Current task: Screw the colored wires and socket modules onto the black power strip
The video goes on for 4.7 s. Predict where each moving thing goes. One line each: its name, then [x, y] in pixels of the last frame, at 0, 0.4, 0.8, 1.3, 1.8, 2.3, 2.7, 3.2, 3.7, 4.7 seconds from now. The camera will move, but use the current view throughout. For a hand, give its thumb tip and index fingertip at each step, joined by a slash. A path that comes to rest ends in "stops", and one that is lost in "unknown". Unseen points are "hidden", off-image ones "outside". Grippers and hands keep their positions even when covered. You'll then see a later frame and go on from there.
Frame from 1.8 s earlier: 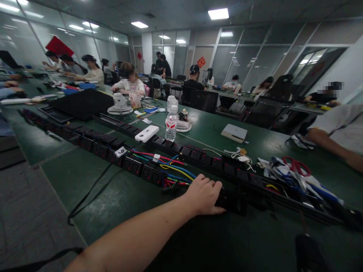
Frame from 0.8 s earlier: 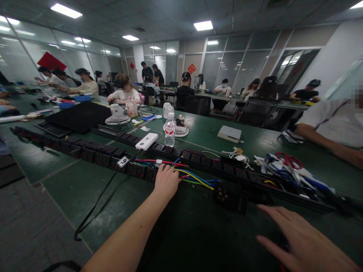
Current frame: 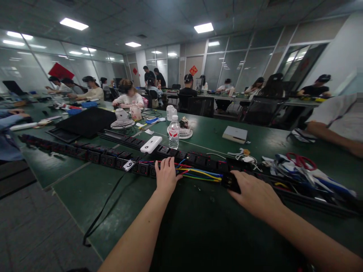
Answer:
black terminal module: [233, 182] [230, 182] [226, 206] [226, 209] [240, 203] [246, 204] [241, 204] [236, 204] [222, 198] [222, 201]
row of black socket modules: [108, 160] [109, 159] [110, 161] [119, 162] [121, 161] [115, 160] [114, 160] [120, 161] stops
bundle of colored wires: [199, 174] [197, 174] [199, 182] [192, 176] [207, 182] [206, 182] [204, 182] [211, 184] [204, 182] [188, 176]
left hand: [180, 173]/[175, 158] [182, 173]/[176, 158] [184, 176]/[179, 162] [214, 202]/[220, 198] [190, 179]/[191, 167] [172, 170]/[176, 163] [169, 168]/[176, 163] [191, 176]/[196, 166] [194, 181]/[201, 176] [209, 193]/[212, 195]
right hand: [230, 187]/[231, 174] [228, 190]/[230, 174] [230, 218]/[229, 201] [239, 227]/[234, 207] [256, 221]/[249, 198] [263, 221]/[257, 200] [253, 220]/[249, 199] [240, 212]/[239, 199] [225, 205]/[226, 195] [232, 213]/[231, 198]

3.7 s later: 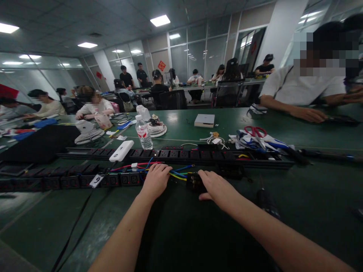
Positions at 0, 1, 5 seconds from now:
black and orange cordless drill: [267, 206] [267, 206] [242, 230]
bundle of colored wires: [177, 174] [160, 173] [162, 173]
left hand: [169, 175]/[175, 169] [183, 183]/[187, 183] [193, 188]/[198, 175]
right hand: [199, 189]/[199, 179] [204, 194]/[202, 181] [234, 252]/[218, 199]

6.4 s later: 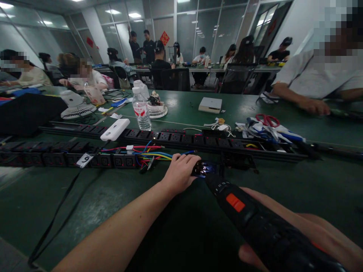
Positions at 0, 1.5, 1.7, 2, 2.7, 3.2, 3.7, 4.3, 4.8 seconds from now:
black terminal module: [204, 169] [204, 169] [206, 170] [204, 171] [194, 172] [208, 173] [205, 169] [208, 171] [208, 171]
black and orange cordless drill: [264, 229] hidden [298, 228] [295, 224] [288, 226] stops
left hand: [198, 175]/[202, 161] [199, 175]/[195, 160] [201, 177]/[196, 162] [200, 176]/[196, 164] [193, 175]/[193, 164] [194, 168]/[194, 168] [192, 162]/[192, 167] stops

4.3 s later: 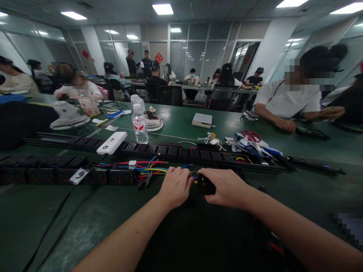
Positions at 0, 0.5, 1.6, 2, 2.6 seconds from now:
black terminal module: [205, 184] [205, 184] [220, 201] hidden hidden
right hand: [202, 194]/[199, 178] [202, 192]/[198, 176] [219, 211]/[213, 191] [197, 184]/[201, 180] [203, 182]/[200, 172]

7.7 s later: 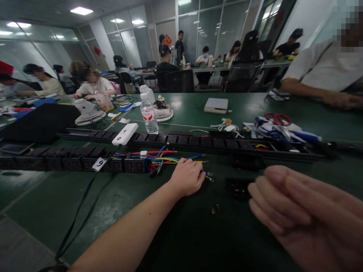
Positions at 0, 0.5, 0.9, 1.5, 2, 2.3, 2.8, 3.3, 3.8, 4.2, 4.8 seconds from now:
black terminal module: [238, 189] [238, 189] [238, 189] [238, 189] [247, 184] [244, 184] [230, 183] [228, 184] [228, 186] [228, 186] [225, 187]
left hand: [206, 173]/[201, 173] [206, 173]/[202, 174] [206, 173]/[202, 174] [206, 174]/[201, 174] [206, 174]/[202, 175] [206, 174]/[202, 175] [206, 172]/[203, 173] [208, 174]/[204, 175] [209, 176]/[207, 177] stops

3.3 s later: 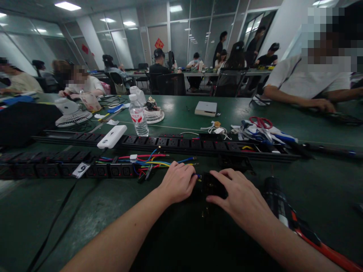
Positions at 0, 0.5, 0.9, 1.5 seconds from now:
right hand: [211, 195]/[211, 173] [209, 197]/[210, 177] [209, 199]/[209, 178] [208, 200]/[206, 178]

